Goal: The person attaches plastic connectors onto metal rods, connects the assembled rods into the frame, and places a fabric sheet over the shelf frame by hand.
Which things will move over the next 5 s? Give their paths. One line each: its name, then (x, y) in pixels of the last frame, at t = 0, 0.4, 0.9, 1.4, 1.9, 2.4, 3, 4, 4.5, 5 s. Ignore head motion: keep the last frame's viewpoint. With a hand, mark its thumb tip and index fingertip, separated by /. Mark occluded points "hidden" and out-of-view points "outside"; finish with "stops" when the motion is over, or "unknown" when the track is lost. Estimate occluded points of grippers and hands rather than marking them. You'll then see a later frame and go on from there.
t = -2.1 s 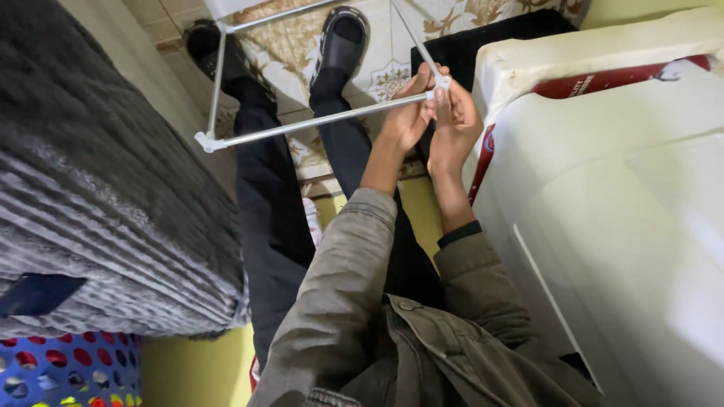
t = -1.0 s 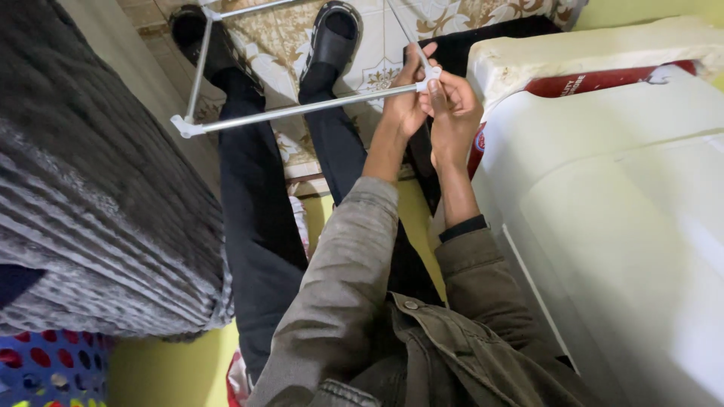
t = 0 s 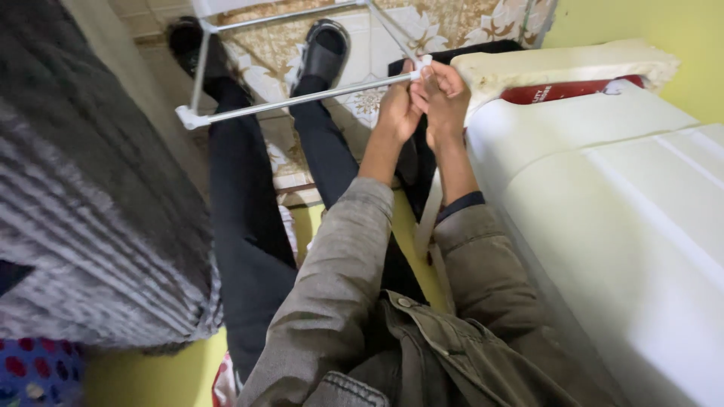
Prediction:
metal rod shelf frame with white connectors and fabric shelves: (303, 57) (301, 26) (331, 18) (328, 14) (311, 21) outside stops
left hand: (407, 61)/(421, 61) (267, 116)/(266, 103) (253, 115)/(249, 105) (262, 109)/(254, 102) (263, 114)/(257, 108) (193, 158)/(208, 151) outside/(16, 229) outside unknown
right hand: (426, 71)/(425, 66) (408, 80)/(400, 84) (407, 72)/(403, 78) (382, 72)/(371, 80) (355, 100)/(345, 107) (297, 178)/(290, 167) (128, 201)/(137, 190) outside unknown

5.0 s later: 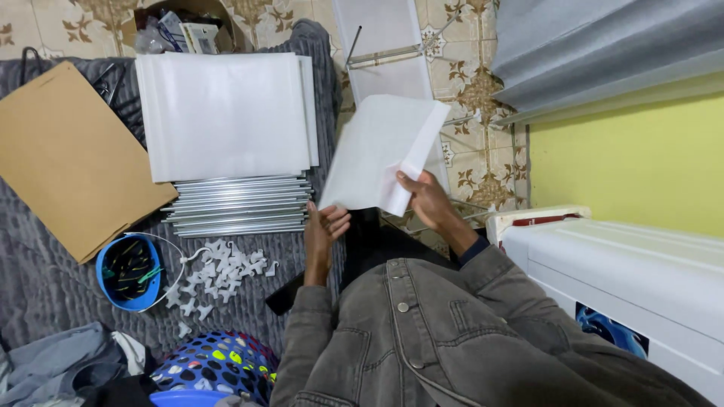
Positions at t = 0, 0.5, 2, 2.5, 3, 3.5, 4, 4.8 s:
white fabric sheet: (382, 153) (434, 105) outside outside outside outside outside outside
left hand: (310, 204)/(332, 206) (348, 160)/(353, 168) (309, 9)/(302, 2) outside outside outside outside outside
right hand: (401, 175)/(392, 173) (463, 108)/(449, 99) outside outside outside outside outside outside

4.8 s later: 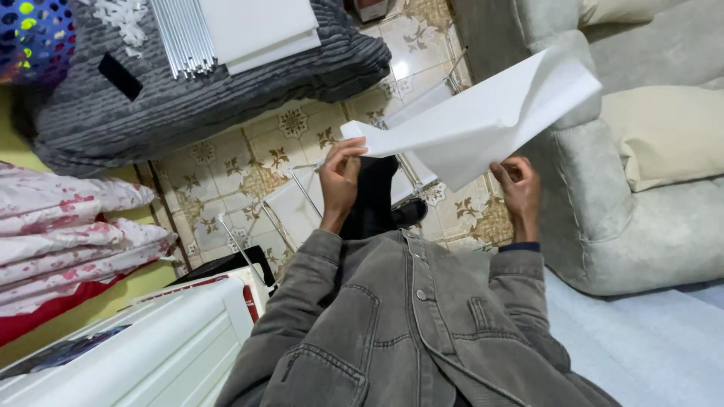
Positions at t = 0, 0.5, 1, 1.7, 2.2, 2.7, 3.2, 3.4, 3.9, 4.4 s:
white fabric sheet: (481, 122) (472, 165) (402, 183) (364, 180) (374, 173) (357, 178) (366, 183) (362, 168) (363, 171) (368, 187)
left hand: (357, 155)/(364, 150) (365, 139)/(364, 124) (353, 122)/(350, 119) (359, 126)/(350, 129) (362, 123)/(355, 127) (357, 121)/(354, 121) (394, 173)/(402, 166) (405, 197)/(423, 198) (404, 201)/(415, 209) (373, 135)/(378, 120)
right hand: (492, 164)/(498, 166) (508, 200)/(503, 188) (448, 195)/(465, 192) (408, 206)/(412, 207) (411, 204)/(414, 208) (401, 219)/(402, 220) (404, 216)/(407, 219) (405, 216)/(408, 218) (405, 217)/(407, 218) (412, 216)/(417, 216)

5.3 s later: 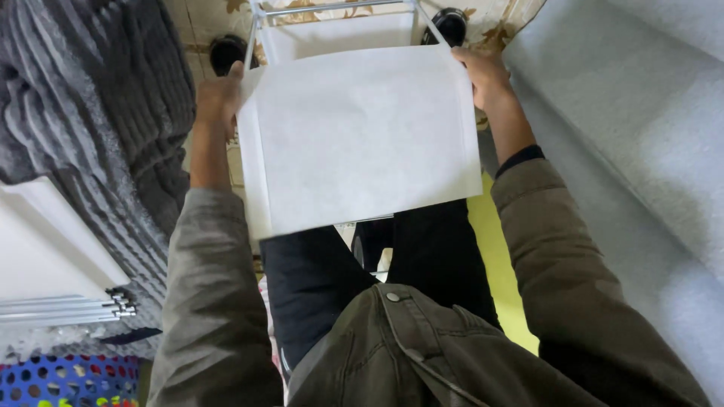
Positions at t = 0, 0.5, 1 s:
white fabric sheet: (360, 138) (367, 111) (359, 77)
left hand: (241, 68)/(245, 90) (244, 72)/(254, 79) (253, 48)/(265, 62)
right hand: (456, 50)/(456, 58) (470, 51)/(452, 58) (441, 25)/(433, 32)

